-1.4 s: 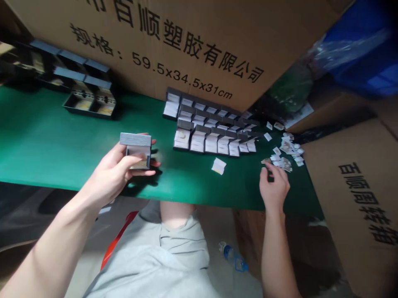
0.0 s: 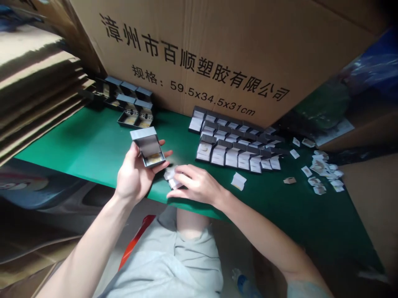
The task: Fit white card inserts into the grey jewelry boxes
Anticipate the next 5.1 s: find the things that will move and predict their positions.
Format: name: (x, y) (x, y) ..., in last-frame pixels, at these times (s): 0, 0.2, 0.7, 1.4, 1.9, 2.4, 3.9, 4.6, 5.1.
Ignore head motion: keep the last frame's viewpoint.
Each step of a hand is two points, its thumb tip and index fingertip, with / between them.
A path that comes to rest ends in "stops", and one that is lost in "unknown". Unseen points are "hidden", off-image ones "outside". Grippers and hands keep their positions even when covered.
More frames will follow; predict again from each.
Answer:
grey hinged jewelry box: (149, 147) (150, 148) (153, 147) (183, 161) (179, 159) (184, 167) (180, 162) (174, 169) (175, 171)
white padded base insert: (173, 178) (174, 179) (179, 178) (181, 170) (177, 169) (172, 170) (177, 172) hidden hidden
left hand: (139, 140)/(154, 139) (140, 138)/(156, 139) (143, 144)/(157, 139) (170, 163)/(174, 150) (170, 162)/(175, 150) (177, 176)/(180, 154) (176, 171)/(180, 157) (180, 173)/(176, 154) (178, 173)/(176, 156)
right hand: (168, 193)/(175, 181) (177, 188)/(179, 180) (183, 183)/(186, 180) (185, 175)/(182, 171) (182, 174)/(182, 168) (185, 169)/(188, 162) (185, 167)/(188, 166) (187, 167)/(187, 165) (187, 166)/(188, 169)

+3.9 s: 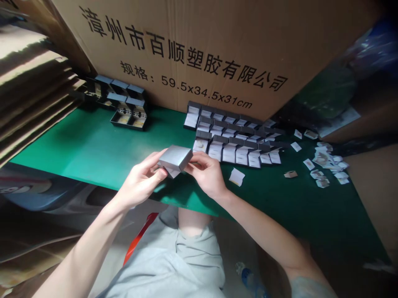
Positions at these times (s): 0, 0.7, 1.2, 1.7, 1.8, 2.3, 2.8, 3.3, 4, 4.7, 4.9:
grey hinged jewelry box: (174, 161) (168, 168) (170, 170) (172, 169) (173, 168) (167, 162) (167, 160) (170, 166) (171, 165) (173, 158) (172, 158)
left hand: (170, 170)/(174, 156) (174, 172)/(171, 152) (172, 172)/(171, 155) (173, 171)/(172, 155) (174, 172)/(172, 155) (167, 169)/(169, 162) (166, 168)/(166, 152) (171, 170)/(169, 154) (173, 170)/(169, 155) (168, 166)/(171, 152) (176, 175)/(174, 151)
right hand: (179, 166)/(183, 165) (181, 166)/(181, 163) (181, 165)/(182, 167) (184, 163)/(180, 163) (184, 162)/(180, 162) (179, 167)/(180, 162) (182, 163)/(181, 160) (184, 163)/(182, 165) (182, 162)/(180, 160) (180, 163)/(179, 154) (180, 163)/(181, 153)

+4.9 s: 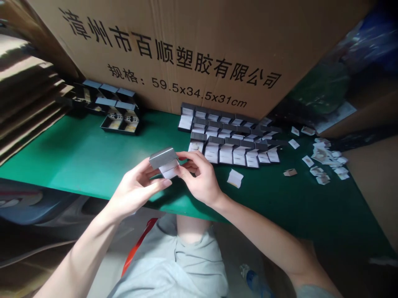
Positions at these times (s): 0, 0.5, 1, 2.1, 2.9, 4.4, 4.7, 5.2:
grey hinged jewelry box: (165, 163) (161, 165) (163, 169) (166, 172) hidden (152, 167) (155, 173) (156, 169)
white padded base insert: (169, 171) (168, 172) (170, 178) (171, 181) hidden (153, 176) (155, 180) (155, 175)
white card lid insert: hidden hidden hidden hidden hidden (309, 155) (241, 153) (182, 159)
left hand: (170, 181)/(168, 156) (169, 180)/(168, 161) (164, 175)/(166, 167) (165, 175)/(166, 173) unknown
right hand: (174, 168)/(174, 158) (174, 167)/(173, 157) (174, 167)/(172, 161) (172, 169)/(175, 167) (182, 167)/(191, 182) (315, 154)/(309, 151) (254, 150)/(255, 134) (180, 165)/(178, 144)

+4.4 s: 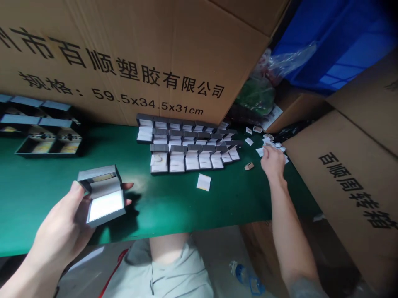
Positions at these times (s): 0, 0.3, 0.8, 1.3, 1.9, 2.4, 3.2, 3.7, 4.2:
grey hinged jewelry box: (103, 195) (108, 202) (109, 197) (109, 195) (117, 195) (120, 198) (125, 202) (112, 209) (120, 205)
white padded base insert: (106, 205) (109, 210) (109, 204) (110, 202) (117, 204) (120, 208) (126, 214) (115, 219) (121, 216)
white card lid insert: (261, 151) (201, 162) (141, 179) (142, 176) (124, 192) (118, 193) (126, 197) (117, 203) (122, 202)
left hand: (92, 177)/(114, 177) (100, 181)/(120, 181) (99, 178)/(119, 181) (99, 177)/(118, 177) (95, 180)/(119, 176) unknown
right hand: (265, 151)/(261, 148) (210, 158)/(210, 143) (139, 185)/(136, 162) (145, 178)/(143, 163) (137, 194)/(131, 196) (134, 195)/(123, 196) (139, 191)/(138, 188) (128, 211)/(129, 209) (117, 225)/(128, 222)

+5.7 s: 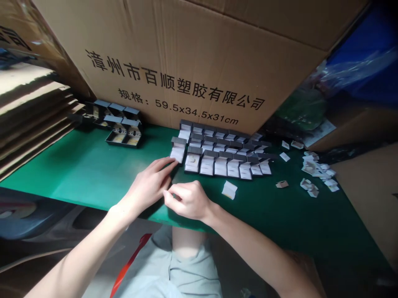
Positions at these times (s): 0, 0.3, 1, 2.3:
grey hinged jewelry box: (132, 134) (132, 134) (132, 134) (136, 143)
left hand: (167, 175)/(178, 164) (170, 169)/(181, 158) (156, 164)/(163, 150) (134, 161)/(134, 159)

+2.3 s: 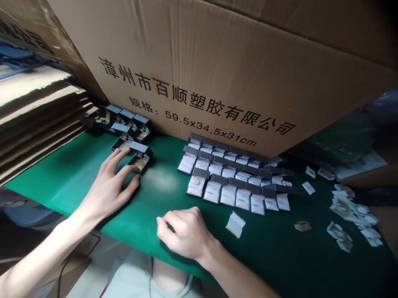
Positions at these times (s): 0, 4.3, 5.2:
left hand: (137, 175)/(138, 171) (193, 242)/(194, 230) unknown

